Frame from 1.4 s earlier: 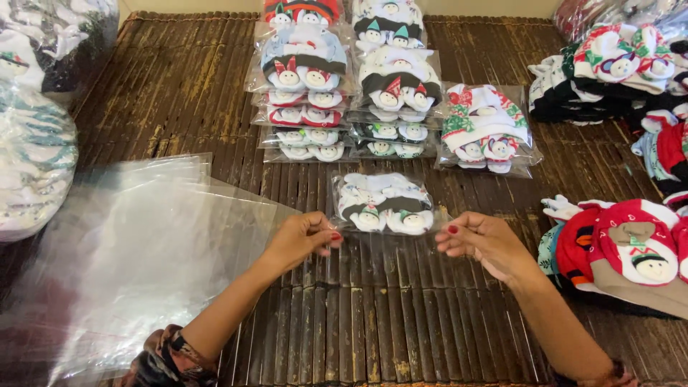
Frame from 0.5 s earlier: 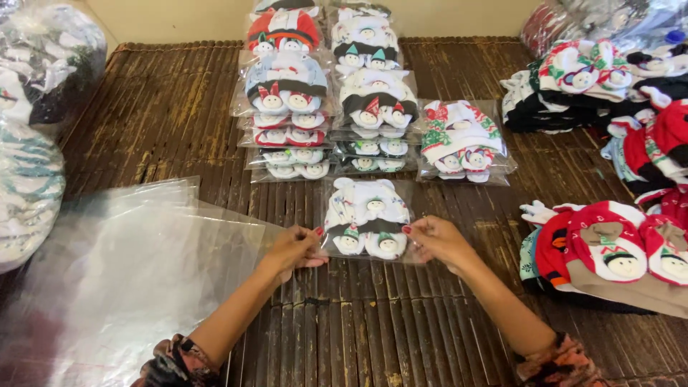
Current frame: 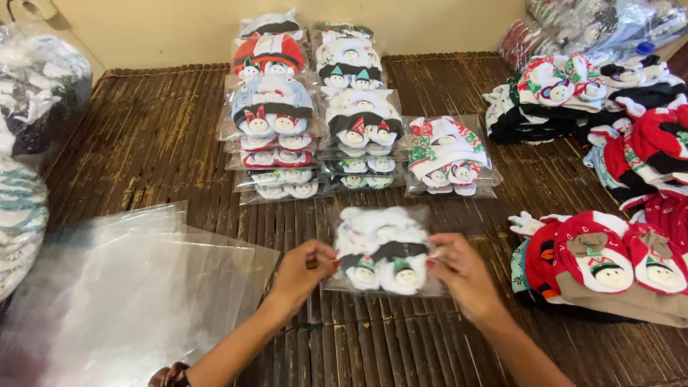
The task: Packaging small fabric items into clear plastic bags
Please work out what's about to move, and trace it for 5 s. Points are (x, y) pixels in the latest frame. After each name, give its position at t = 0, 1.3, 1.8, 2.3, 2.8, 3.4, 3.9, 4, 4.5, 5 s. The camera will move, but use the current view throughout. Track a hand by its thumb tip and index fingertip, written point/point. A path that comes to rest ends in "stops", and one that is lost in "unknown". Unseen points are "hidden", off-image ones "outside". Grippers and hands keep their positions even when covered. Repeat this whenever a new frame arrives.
bagged white and black hat set: (382, 250) (444, 137) stops
red and white baby hat with tan brim: (623, 269) (623, 269) (623, 269) (624, 229) (372, 267) (367, 267) stops
red snowman bootie: (598, 258) (598, 258) (598, 258) hidden hidden (349, 281) (344, 276) (344, 277) (347, 278) (382, 248)
red snowman bootie: (656, 261) (656, 261) (656, 261) hidden hidden (382, 265) (375, 260) (386, 251) (408, 246) (414, 252)
left hand: (335, 268)/(335, 261) (419, 177)/(411, 149) (369, 262)/(379, 235) (342, 292)/(355, 267) (334, 251)/(354, 264) (347, 283)/(341, 244) (325, 259)/(322, 236) (326, 258)/(322, 236) (316, 255)/(308, 229) (351, 285)/(345, 283)
right hand: (431, 269)/(430, 243) (500, 146)/(486, 133) (588, 297)/(587, 242) (680, 230)/(670, 224) (384, 295)/(387, 278) (390, 261)/(395, 247) (394, 272)/(378, 257) (405, 258)/(391, 243) (407, 286)/(398, 250) (403, 243)/(395, 242)

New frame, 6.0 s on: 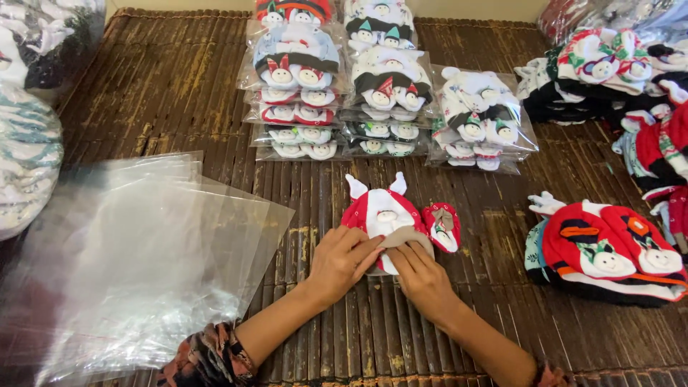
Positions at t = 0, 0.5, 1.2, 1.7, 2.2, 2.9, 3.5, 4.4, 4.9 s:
red snowman bootie: (387, 261) (380, 268) (375, 270) (373, 271) (373, 270) (378, 273) (383, 276) stops
red snowman bootie: (442, 227) (442, 227) (442, 227) (442, 227) (442, 227) (454, 220) (415, 268) (415, 267) (411, 262)
left hand: (377, 248)/(379, 238) (362, 263)/(374, 239) (362, 259)/(371, 248) (360, 262)/(366, 258) (353, 269)/(358, 269) (397, 261)/(402, 252) (398, 243)/(404, 240) (398, 257)/(409, 246) (393, 262)/(409, 244)
right hand: (395, 265)/(389, 250) (405, 275)/(389, 259) (377, 279)/(392, 272) (380, 284)/(383, 270) (390, 277)/(390, 250) (461, 233)/(459, 221) (418, 296)/(405, 277) (445, 285)/(429, 268) (413, 268)/(419, 257)

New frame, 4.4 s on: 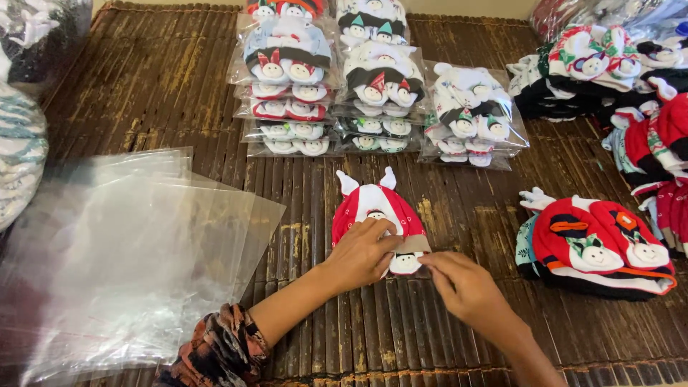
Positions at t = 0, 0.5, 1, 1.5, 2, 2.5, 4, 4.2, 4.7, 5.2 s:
clear plastic bag: hidden hidden hidden hidden (206, 267) (206, 267) (209, 271) (207, 269) (292, 251) (329, 223)
left hand: (389, 252)/(400, 241) (385, 257)/(400, 238) (385, 258)/(397, 248) (354, 264)/(361, 241) (349, 258)/(356, 247) (348, 265)/(355, 262) (210, 266)/(200, 231) (190, 254)/(186, 245) (287, 209)/(284, 214) (387, 296)/(373, 246)
right hand: (436, 278)/(420, 262) (404, 263)/(410, 252) (416, 252)/(414, 247) (394, 258)/(390, 254) (371, 253)/(369, 249) (379, 245)/(376, 242) (426, 231)/(419, 226) (426, 231)/(420, 226) (372, 278)/(361, 240) (387, 243)/(378, 246)

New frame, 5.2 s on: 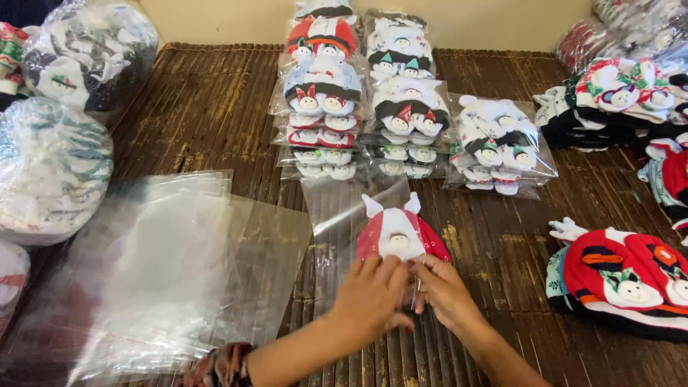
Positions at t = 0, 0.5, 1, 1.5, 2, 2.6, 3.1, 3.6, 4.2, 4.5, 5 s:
red and white baby hat with tan brim: (400, 243) (400, 243) (401, 249) (500, 295) (419, 295) (418, 295) (426, 302) (404, 289) (413, 289) (395, 281) (390, 276)
red snowman bootie: (392, 286) (392, 286) (389, 295) (501, 363) (431, 350) (429, 354) (431, 357) (429, 348) (430, 341) (412, 329) (405, 321)
red snowman bootie: (429, 278) (429, 278) (427, 291) (545, 358) (460, 332) (473, 322) (474, 324) (466, 320) (457, 315) (437, 300) (427, 292)
clear plastic bag: (355, 242) (378, 240) (371, 227) (377, 232) (374, 227) (362, 232) (368, 233) (367, 232) (377, 240) (369, 239) (362, 240)
left hand: (409, 318)/(396, 267) (374, 259)/(376, 259) (368, 234)/(369, 233) (400, 274)/(400, 277) (402, 262)/(406, 261) (397, 242)/(406, 243) (417, 268)/(431, 255) (426, 274)/(423, 245) (412, 282)/(414, 263) (400, 276)/(407, 252) (402, 267)/(405, 252)
right hand: (410, 265)/(402, 268) (441, 252)/(429, 252) (415, 260)/(426, 251) (521, 313)/(535, 291) (439, 296)/(450, 275) (394, 303)/(395, 261) (387, 301)/(395, 278) (426, 303)/(418, 292) (452, 298)/(452, 276) (430, 281)/(426, 265) (422, 274)/(420, 253)

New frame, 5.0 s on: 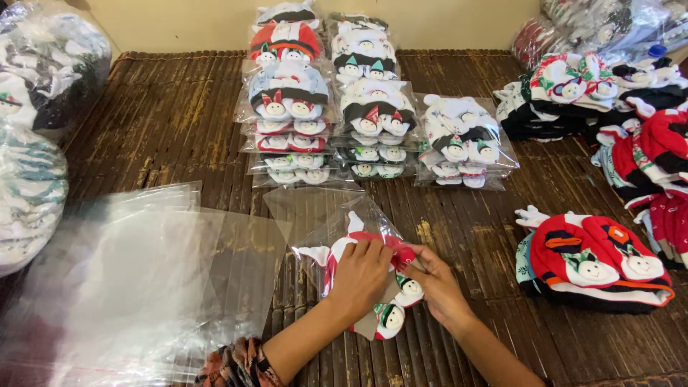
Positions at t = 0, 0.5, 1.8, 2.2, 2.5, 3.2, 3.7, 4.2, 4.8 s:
red and white baby hat with tan brim: (372, 275) (364, 273) (374, 229) (384, 263) (385, 263) (362, 227) (365, 233) stops
red snowman bootie: (389, 318) (378, 328) (370, 271) (386, 309) (386, 310) (360, 269) (363, 273) stops
red snowman bootie: (409, 288) (408, 302) (400, 262) (416, 302) (418, 302) (396, 243) (395, 261) stops
clear plastic bag: (342, 242) (349, 245) (370, 234) (380, 259) (383, 263) (371, 244) (373, 260) (377, 258) (379, 264)
left hand: (383, 265)/(385, 250) (404, 279)/(402, 269) (354, 281)/(356, 265) (381, 324)/(397, 297) (386, 317)/(404, 288) (387, 321)/(408, 297) (373, 359)/(379, 323) (334, 289)/(320, 260) (330, 288)/(320, 262)
right hand: (403, 271)/(400, 250) (411, 289)/(406, 260) (423, 268)/(413, 250) (450, 311)/(438, 293) (412, 361)/(398, 333) (353, 299)/(352, 255) (416, 344)/(418, 335) (443, 252)/(439, 260) (436, 261)/(435, 265)

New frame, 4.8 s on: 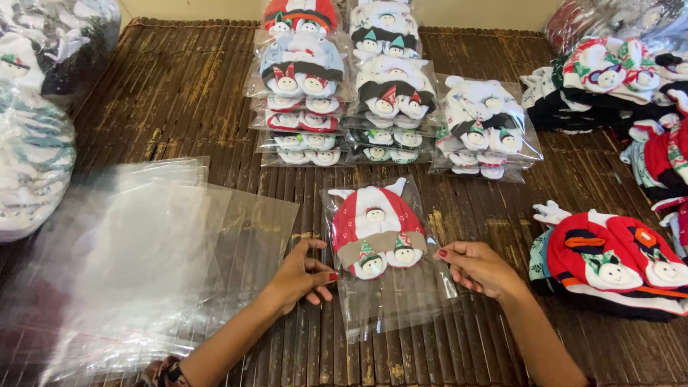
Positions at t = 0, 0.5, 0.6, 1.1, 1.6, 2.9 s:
red and white baby hat with tan brim: (376, 220) (376, 216) (382, 215) (383, 222) (388, 219) (401, 223)
red snowman bootie: (369, 261) (370, 247) (371, 236) (371, 262) (376, 259) (381, 269)
red snowman bootie: (404, 252) (407, 239) (410, 230) (408, 257) (411, 255) (419, 269)
clear plastic bag: (385, 253) (383, 237) (384, 224) (384, 234) (388, 230) (399, 237)
left hand: (333, 274)/(324, 247) (334, 260)/(322, 229) (330, 250)/(321, 219) (320, 267)/(318, 239) (330, 271)/(322, 245) (349, 258)/(351, 238)
right hand: (444, 253)/(442, 257) (448, 242)/(445, 249) (454, 230)/(449, 236) (449, 268)/(444, 268) (446, 242)/(442, 233) (454, 264)/(447, 237)

